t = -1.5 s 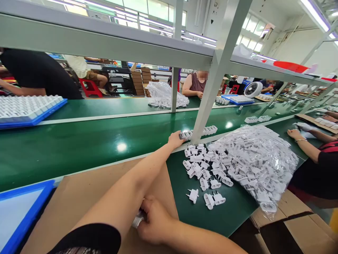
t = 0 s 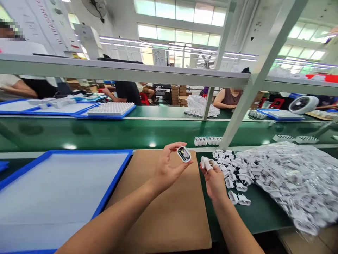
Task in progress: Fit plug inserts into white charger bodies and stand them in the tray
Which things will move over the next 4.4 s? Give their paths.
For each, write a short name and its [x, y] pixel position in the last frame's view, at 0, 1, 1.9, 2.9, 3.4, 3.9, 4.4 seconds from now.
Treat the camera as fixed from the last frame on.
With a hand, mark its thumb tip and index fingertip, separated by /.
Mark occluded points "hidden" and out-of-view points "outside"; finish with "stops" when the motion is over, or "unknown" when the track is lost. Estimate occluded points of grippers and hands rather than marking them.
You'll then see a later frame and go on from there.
white charger body: [184, 154] outside outside [179, 175] [177, 175] [179, 175] [179, 179]
white plug insert: [204, 164] hidden hidden [183, 167] [177, 173] [178, 172] [188, 156]
row of white charger bodies: [208, 141] [208, 141] [208, 141] [208, 141] [208, 141] [208, 141] [158, 141]

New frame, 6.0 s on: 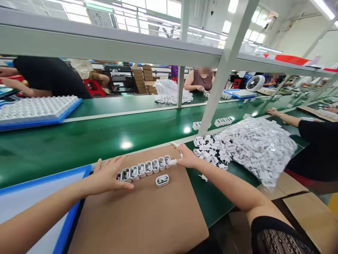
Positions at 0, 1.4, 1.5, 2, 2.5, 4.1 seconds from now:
row of white charger bodies: [200, 126] [183, 127] [183, 127] [179, 128] [172, 128] [153, 156]
row of white charger bodies: hidden hidden hidden [197, 124] [197, 124] [181, 132]
left hand: [132, 181]/[129, 154] [181, 136]/[180, 123] [179, 134]/[179, 124] [176, 132]/[175, 125] [169, 134]/[169, 126] [178, 137]/[177, 129]
right hand: [171, 163]/[170, 145] [185, 129]/[187, 127] [185, 131]/[188, 128] [185, 134]/[181, 126] [175, 132]/[173, 126] [184, 132]/[187, 130]

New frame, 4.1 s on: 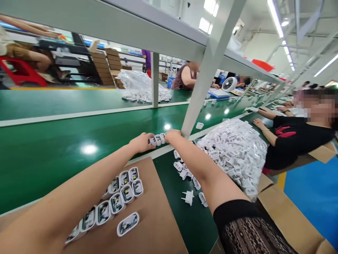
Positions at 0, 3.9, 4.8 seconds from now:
row of white charger bodies: [158, 140] [108, 174] [108, 174]
left hand: [155, 147]/[153, 136] outside outside
right hand: [162, 139]/[166, 136] [149, 175]/[147, 166] [142, 236]/[142, 215]

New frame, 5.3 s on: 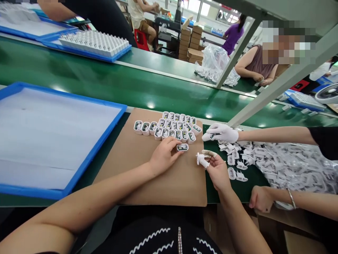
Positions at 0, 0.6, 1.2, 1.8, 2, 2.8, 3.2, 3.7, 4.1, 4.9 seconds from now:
white charger body: [182, 147] [185, 156] [184, 155] [182, 155] [185, 155] [180, 155] [147, 134] hidden hidden [113, 112]
white plug insert: [200, 159] [193, 156] [186, 152] [182, 153] [186, 150] [182, 154] [153, 132] hidden hidden [112, 106]
white charger body: [138, 127] [138, 127] [138, 127] [138, 127] [138, 127] [138, 127] [138, 127] [138, 127] [138, 127] [162, 157]
white plug insert: hidden hidden hidden hidden hidden hidden hidden hidden [228, 140] [199, 156]
left hand: [182, 151]/[183, 145] [184, 160]/[184, 152] [185, 159]/[184, 154] [185, 159]/[184, 154] [185, 160]/[184, 153] [186, 159]/[182, 155] [148, 138]/[147, 131] unknown
right hand: [200, 158]/[203, 152] [195, 156]/[197, 151] [189, 151]/[186, 145] [187, 152]/[183, 147] [187, 151]/[187, 144] [191, 154]/[183, 153] [201, 151]/[208, 133] [226, 153]/[225, 145] [225, 143]/[224, 141] [195, 160]/[200, 147]

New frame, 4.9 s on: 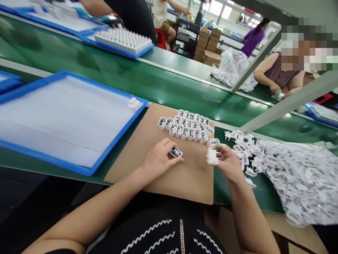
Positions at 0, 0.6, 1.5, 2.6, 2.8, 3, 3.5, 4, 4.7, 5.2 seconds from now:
white charger body: [176, 152] [181, 160] [180, 159] [138, 112] [129, 102] stops
white plug insert: [212, 157] [190, 159] [184, 158] [138, 107] [129, 97] stops
white charger body: [162, 123] [162, 123] [162, 123] [162, 123] [162, 123] [163, 121] [183, 158] [183, 158] [178, 159] [177, 163]
white plug insert: hidden hidden hidden hidden [234, 156] [235, 155] [218, 160] [199, 158] [197, 159] [186, 164]
left hand: [181, 156]/[176, 148] [181, 164]/[183, 159] [181, 165]/[178, 163] unknown
right hand: [209, 159]/[213, 148] [191, 159]/[187, 153] [189, 160]/[184, 164] [237, 161]/[237, 158] [233, 158]/[233, 151] [237, 158]/[234, 153] [224, 160]/[221, 156] [195, 158]/[197, 153] [192, 158]/[192, 151] [190, 164]/[177, 157]

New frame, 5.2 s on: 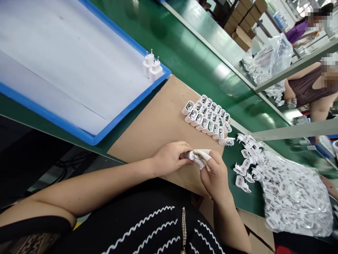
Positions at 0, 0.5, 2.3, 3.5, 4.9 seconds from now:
white charger body: [189, 155] [189, 155] [143, 57] stops
white plug insert: [193, 156] [193, 155] [144, 50] stops
white charger body: [191, 116] [191, 116] [191, 116] [189, 148] [135, 51]
white plug insert: hidden hidden [222, 159] [194, 149] [137, 42]
left hand: [193, 161]/[195, 157] [193, 161]/[194, 157] [199, 112]/[211, 84] [193, 156]/[194, 150] [138, 42]/[141, 52]
right hand: [205, 161]/[194, 151] [205, 159]/[195, 157] [231, 161]/[226, 154] [203, 153]/[195, 144] [247, 174]/[245, 169]

